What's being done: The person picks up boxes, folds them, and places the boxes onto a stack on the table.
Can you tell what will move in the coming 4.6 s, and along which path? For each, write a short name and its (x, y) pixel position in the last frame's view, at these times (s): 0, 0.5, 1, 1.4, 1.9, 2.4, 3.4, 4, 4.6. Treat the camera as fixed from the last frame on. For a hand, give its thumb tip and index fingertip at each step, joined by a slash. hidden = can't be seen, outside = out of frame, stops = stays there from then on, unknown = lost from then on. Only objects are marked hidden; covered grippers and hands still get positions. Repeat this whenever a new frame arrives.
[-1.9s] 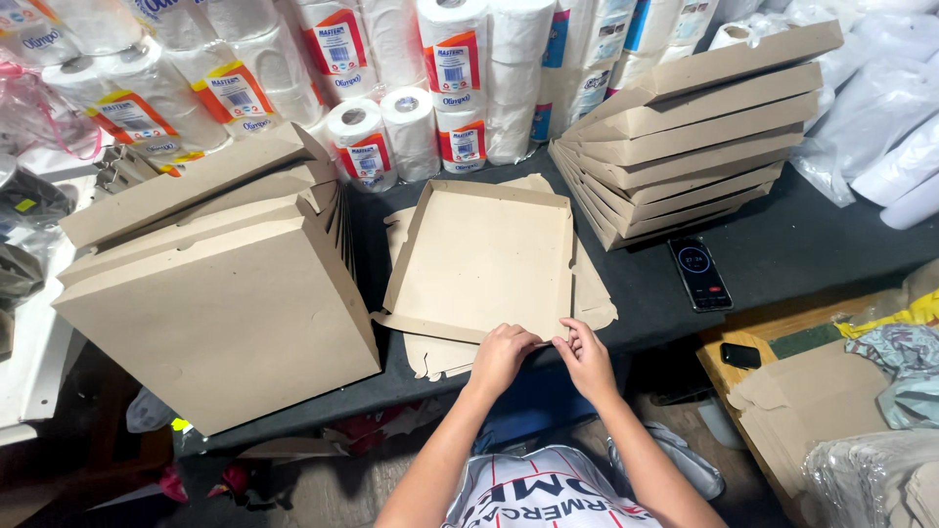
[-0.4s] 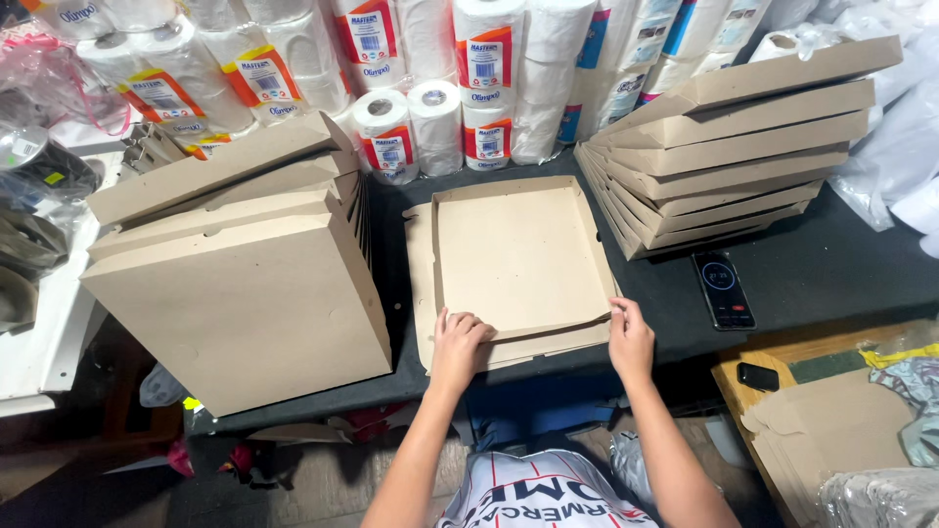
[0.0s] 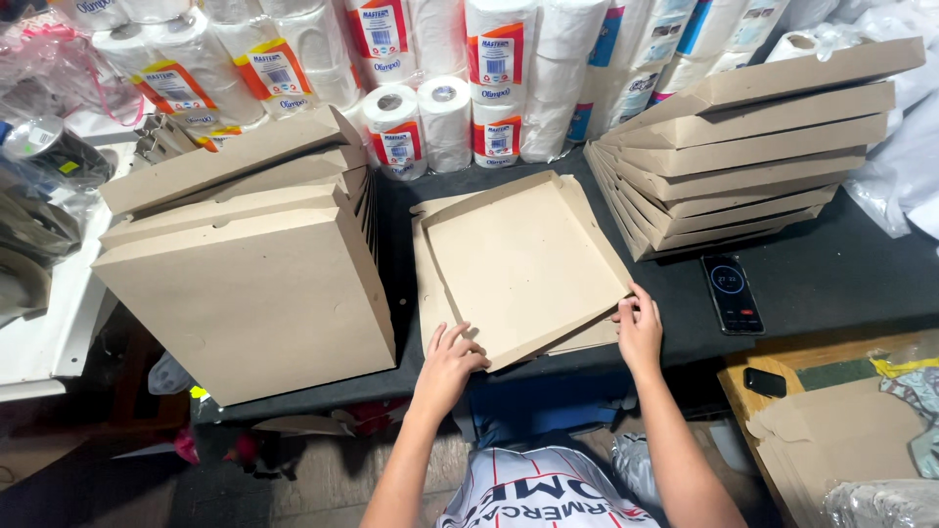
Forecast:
brown cardboard box tray: (521, 268) (509, 259) (516, 255) (516, 257) (516, 256) (523, 256) (527, 244) (656, 154) outside
left hand: (477, 364)/(485, 368) (548, 358)/(550, 357) (558, 349)/(561, 344) (558, 347)/(560, 346) (561, 345)/(562, 346) (527, 342)/(535, 322) (468, 325)/(460, 320) (486, 169)/(464, 137) (709, 42)/outside
right hand: (625, 305)/(629, 285) (561, 345)/(569, 322) (573, 352)/(579, 341) (564, 349)/(573, 329) (565, 349)/(565, 332) (596, 332)/(591, 333) (631, 224)/(660, 163) (761, 99)/(790, 47) outside

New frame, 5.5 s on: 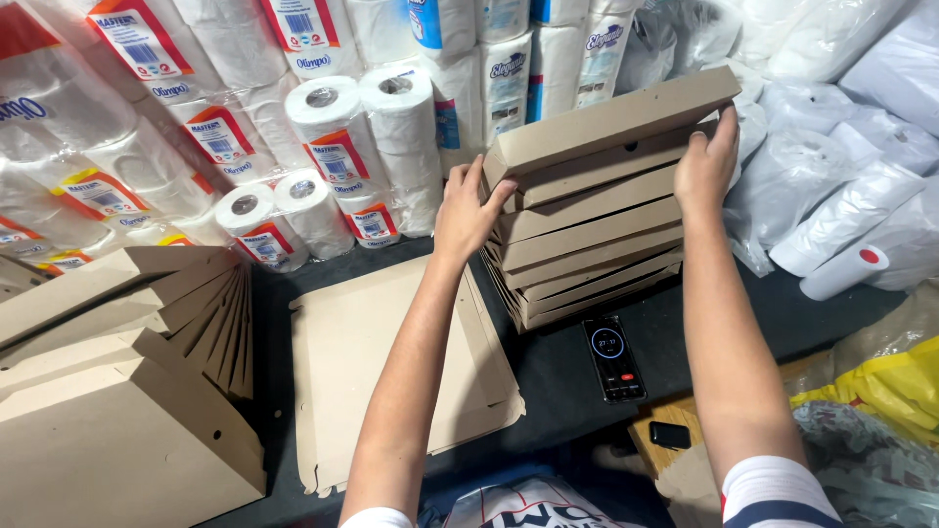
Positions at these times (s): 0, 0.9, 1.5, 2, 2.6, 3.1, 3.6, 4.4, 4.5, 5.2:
brown cardboard box tray: (374, 367) (374, 367) (374, 367) (349, 419) (315, 441) (269, 461) (310, 477) (367, 419) (372, 409) (372, 397)
left hand: (514, 176)/(481, 159) (408, 345)/(388, 333) (350, 422)/(314, 411) (325, 414)/(303, 407) (305, 417)/(288, 412) (275, 418)/(269, 397) (322, 443)/(277, 409) (395, 468)/(390, 465) (400, 457)/(395, 459) (401, 445)/(394, 449)
right hand: (704, 136)/(730, 104) (545, 299)/(541, 284) (472, 377)/(487, 351) (468, 369)/(488, 348) (454, 383)/(464, 347) (491, 396)/(488, 343) (495, 380)/(498, 324) (533, 429)/(526, 413) (534, 421)/(530, 405) (530, 386)/(536, 385)

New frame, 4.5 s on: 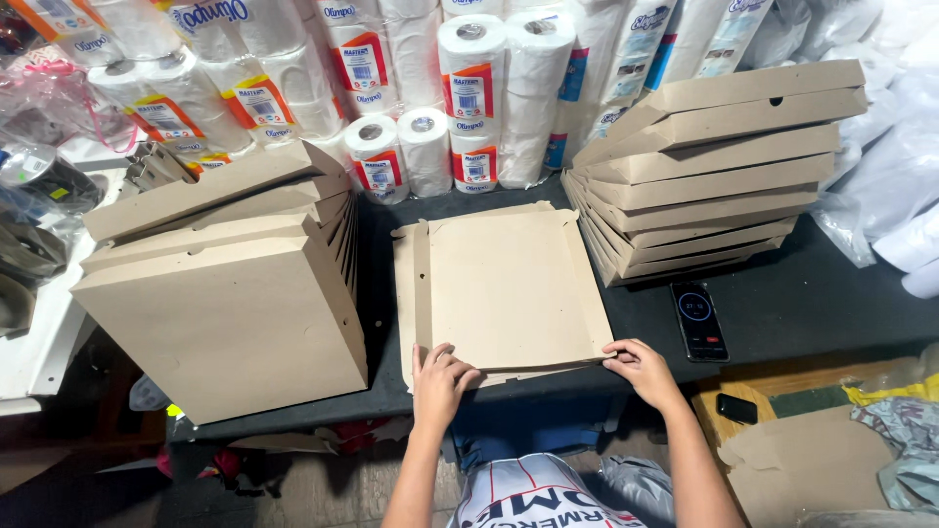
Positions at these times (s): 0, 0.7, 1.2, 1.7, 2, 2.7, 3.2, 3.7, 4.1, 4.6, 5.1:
brown cardboard box tray: (508, 292) (505, 286) (502, 285) (505, 286) (496, 301) (489, 274) (488, 271) (489, 271) (489, 274) (500, 283) (493, 294)
left hand: (482, 372)/(476, 375) (484, 362)/(475, 366) (488, 364)/(479, 366) (471, 383)/(470, 374) (484, 403)/(487, 406) (533, 367)/(538, 364) (523, 358)/(520, 358) (538, 355)/(536, 354) (536, 357)/(540, 353) (449, 375)/(457, 366) (514, 394)/(526, 382)
right hand: (607, 363)/(604, 348) (605, 333)/(610, 333) (581, 345)/(586, 342) (608, 326)/(614, 316) (603, 315)/(613, 306) (539, 363)/(542, 354) (537, 358)/(543, 345) (543, 355)/(542, 346) (557, 352)/(560, 343) (604, 325)/(595, 318) (559, 345)/(568, 317)

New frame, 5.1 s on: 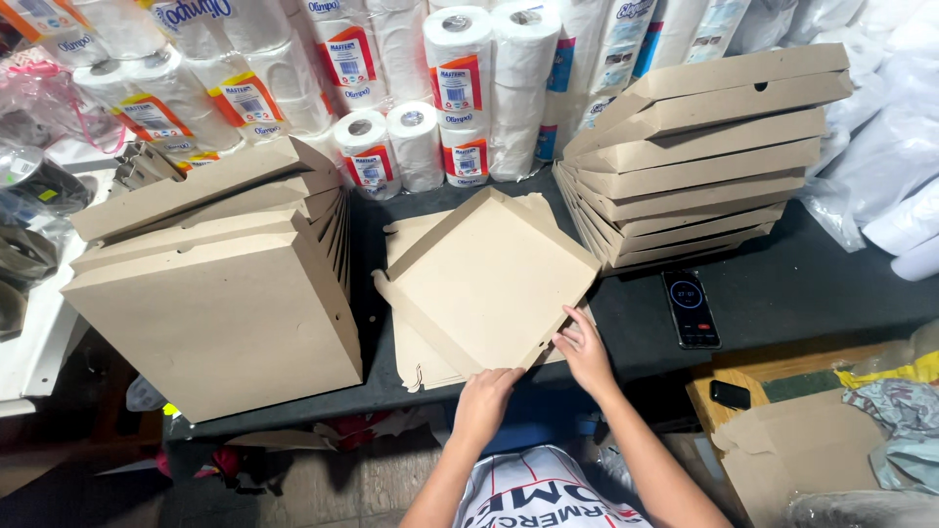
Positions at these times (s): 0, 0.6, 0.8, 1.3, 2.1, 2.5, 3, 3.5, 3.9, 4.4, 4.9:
brown cardboard box tray: (489, 286) (481, 296) (482, 293) (483, 290) (477, 288) (475, 287) (501, 286) (486, 282) (484, 268) stops
left hand: (511, 385)/(523, 372) (538, 391)/(545, 386) (543, 381)/(554, 375) (548, 369)/(548, 372) (533, 366)/(535, 365) (532, 366)/(534, 365) (466, 394)/(467, 378) (503, 385)/(514, 380) (519, 357)/(524, 353) stops
right hand: (555, 335)/(564, 307) (566, 353)/(556, 341) (561, 387)/(553, 374) (562, 379)/(561, 380) (537, 367)/(541, 358) (548, 362)/(551, 351) (602, 320)/(607, 311) (549, 338)/(557, 316) (532, 360)/(533, 358) (524, 354)/(529, 344) (529, 353)/(533, 352)

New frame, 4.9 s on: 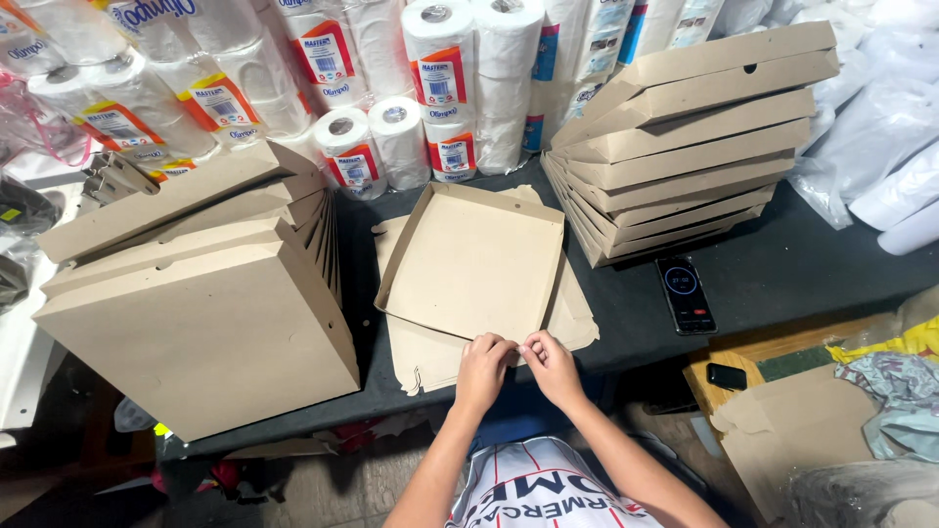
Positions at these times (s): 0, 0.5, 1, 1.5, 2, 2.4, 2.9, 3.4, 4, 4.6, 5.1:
brown cardboard box tray: (474, 263) (472, 261) (473, 264) (463, 278) (517, 274) (630, 162) outside outside (693, 50) (712, 59) (712, 59)
left hand: (508, 353)/(515, 348) (509, 355)/(514, 346) (497, 350)/(502, 328) (425, 351)/(416, 339) (421, 371)/(373, 332) (478, 278)/(389, 202) (602, 1)/outside (592, 21)/outside (575, 97)/(561, 58) (455, 246)/(440, 226) (418, 333)/(392, 318)
right hand: (524, 347)/(527, 346) (523, 346)/(525, 342) (525, 342)/(524, 341) (576, 296)/(598, 257) (623, 259)/(647, 208) (713, 177)/(781, 102) outside outside (780, 22)/outside (589, 206)/(587, 190) (546, 287)/(561, 267)

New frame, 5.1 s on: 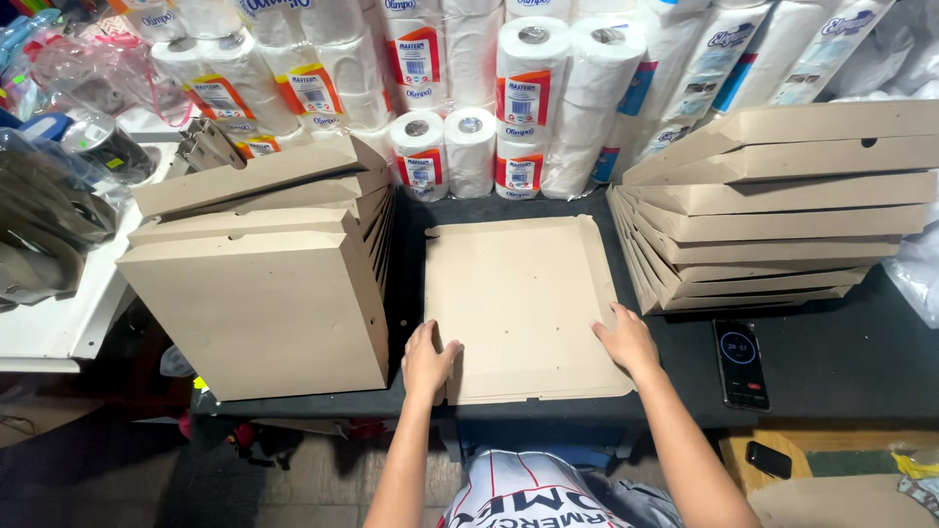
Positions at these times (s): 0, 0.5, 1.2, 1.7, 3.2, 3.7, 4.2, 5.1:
brown cardboard box tray: (525, 308) (522, 308) (522, 306) (535, 291) (527, 325) (525, 322) (522, 317) (522, 314)
left hand: (457, 342)/(434, 321) (456, 343)/(433, 323) (461, 343)/(434, 318) (460, 344)/(442, 306) (518, 413)/(517, 380) (550, 415)/(556, 412) (543, 402)/(549, 406) (543, 397)/(551, 396)
right hand: (593, 323)/(612, 305) (597, 318)/(615, 310) (602, 319)/(611, 313) (612, 319)/(627, 301) (652, 414)/(629, 384) (636, 412)/(634, 403) (626, 398)/(631, 393) (610, 386)/(612, 382)

